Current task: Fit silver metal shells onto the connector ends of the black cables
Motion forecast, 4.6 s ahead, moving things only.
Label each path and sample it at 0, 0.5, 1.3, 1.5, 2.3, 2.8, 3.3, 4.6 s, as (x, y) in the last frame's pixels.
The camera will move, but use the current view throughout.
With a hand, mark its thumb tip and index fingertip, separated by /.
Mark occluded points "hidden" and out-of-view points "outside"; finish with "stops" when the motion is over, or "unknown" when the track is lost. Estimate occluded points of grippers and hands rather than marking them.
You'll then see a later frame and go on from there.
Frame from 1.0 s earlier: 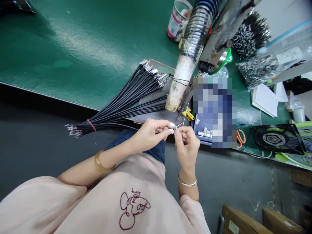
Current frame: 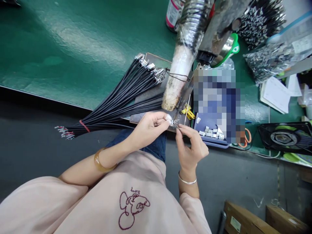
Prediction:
silver metal connector shell: (176, 122) (175, 121) (176, 140) (169, 141) hidden hidden hidden hidden
thin silver solder wire: (187, 110) (188, 108) (223, 138) (218, 122) (203, 114) (193, 108) (190, 108) (193, 109)
left hand: (172, 122)/(170, 127) (171, 120)/(169, 126) (169, 140)/(166, 146) (164, 147)/(164, 150) (164, 128)/(169, 127) (170, 130)/(169, 134) (170, 133)/(171, 135) (172, 127)/(172, 129)
right hand: (178, 132)/(179, 129) (177, 129)/(176, 129) (216, 160)/(221, 147) (212, 134)/(213, 135) (202, 124)/(204, 125) (181, 132)/(178, 133) (175, 133)/(173, 134) (175, 133)/(175, 134)

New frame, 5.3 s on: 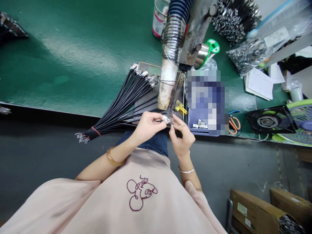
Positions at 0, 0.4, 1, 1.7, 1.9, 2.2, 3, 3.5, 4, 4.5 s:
silver metal connector shell: (170, 120) (171, 118) (170, 119) (171, 119) (171, 118) (171, 117) (170, 124) (170, 129) (171, 125) (164, 129)
thin silver solder wire: (184, 106) (184, 105) (184, 105) (183, 104) (183, 103) (183, 103) (180, 106) (179, 110) (186, 114) (179, 115)
left hand: (167, 123)/(169, 125) (167, 120)/(171, 120) (167, 122)/(168, 124) (166, 122)/(166, 125) (166, 122)/(166, 125) (167, 121)/(167, 123) (165, 126)/(164, 129) (169, 132)/(167, 135) (167, 130)/(166, 132) (161, 132)/(165, 124)
right hand: (172, 128)/(170, 128) (172, 125)/(171, 126) (173, 124)/(171, 124) (172, 125)/(171, 124) (172, 123)/(170, 123) (172, 123)/(171, 124) (174, 125)/(174, 126) (175, 125)/(176, 126) (182, 130)/(180, 127) (165, 130)/(161, 129)

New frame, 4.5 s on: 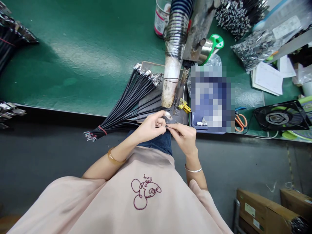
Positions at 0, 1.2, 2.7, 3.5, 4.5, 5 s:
silver metal connector shell: (168, 127) (176, 120) hidden hidden hidden hidden
silver metal connector shell: hidden hidden hidden (191, 126) (173, 121) (171, 122)
thin silver solder wire: (183, 113) (184, 106) hidden hidden (184, 105) (183, 106)
left hand: (165, 130)/(169, 122) (171, 121)/(171, 124) (163, 117)/(167, 117) (172, 123)/(171, 124) stops
right hand: (169, 128)/(165, 127) (187, 124)/(187, 120) (218, 111)/(219, 116) (195, 121)/(197, 125) (176, 124)/(174, 125) (181, 125)/(178, 123)

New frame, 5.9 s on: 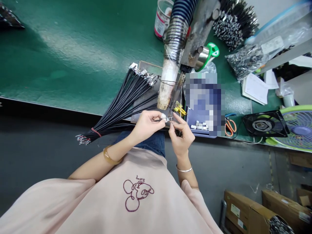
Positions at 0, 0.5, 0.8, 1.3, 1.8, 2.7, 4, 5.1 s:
silver metal connector shell: (171, 119) (171, 118) (170, 118) (169, 119) (169, 121) (169, 128) (169, 121) (170, 135)
thin silver solder wire: hidden hidden hidden hidden hidden hidden (181, 110) (206, 131)
left hand: (166, 122)/(164, 124) (167, 119)/(166, 121) (166, 120)/(165, 121) (166, 120)/(163, 124) (167, 122)/(162, 126) (164, 132)/(166, 132) (167, 121)/(167, 125) (165, 134)/(165, 139)
right hand: (172, 126)/(170, 126) (170, 124)/(169, 125) (171, 122)/(170, 122) (170, 123)/(169, 123) (171, 125)/(170, 126) (172, 125)/(173, 128) (171, 126)/(172, 128) (182, 134)/(184, 136)

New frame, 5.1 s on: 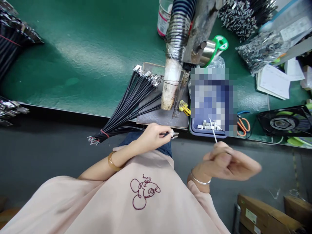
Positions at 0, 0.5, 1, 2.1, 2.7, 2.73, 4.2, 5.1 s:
silver metal connector shell: hidden hidden (200, 117) (173, 124) (173, 124) (173, 123) (174, 117) (173, 120)
thin silver solder wire: (213, 131) hidden hidden (185, 108) (184, 109) (183, 108) hidden hidden
left hand: (170, 135)/(170, 140) (158, 111)/(161, 109) (164, 129)/(169, 127) (173, 128)/(170, 132) (172, 127)/(170, 133) (171, 126)/(169, 133) (170, 120)/(169, 123) (169, 123)/(169, 127)
right hand: (188, 135)/(189, 136) (201, 119)/(204, 125) (201, 117)/(202, 121) (175, 128)/(173, 127) (175, 129)/(173, 129) (175, 129)/(173, 129) (176, 124)/(174, 124) (175, 127)/(174, 128)

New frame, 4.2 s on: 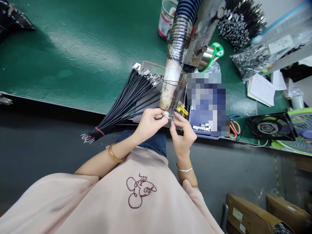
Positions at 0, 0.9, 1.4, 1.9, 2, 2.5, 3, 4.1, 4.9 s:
silver metal connector shell: (172, 117) (171, 120) (171, 120) (173, 127) (173, 126) (173, 125) (171, 122) (172, 127) (170, 130)
left hand: (168, 119)/(166, 123) (167, 122)/(166, 126) (168, 122)/(167, 125) (167, 127)/(167, 130) (167, 126)/(165, 131) (169, 125)/(166, 129) (168, 122)/(165, 126) (165, 129)/(164, 133) (168, 131)/(163, 135)
right hand: (173, 124)/(171, 123) (172, 127)/(171, 127) (171, 126)/(170, 127) (181, 125)/(181, 126) (190, 137)/(190, 139) (186, 131)/(184, 129) (173, 126)/(171, 127) (177, 127)/(178, 128) (176, 130)/(174, 132)

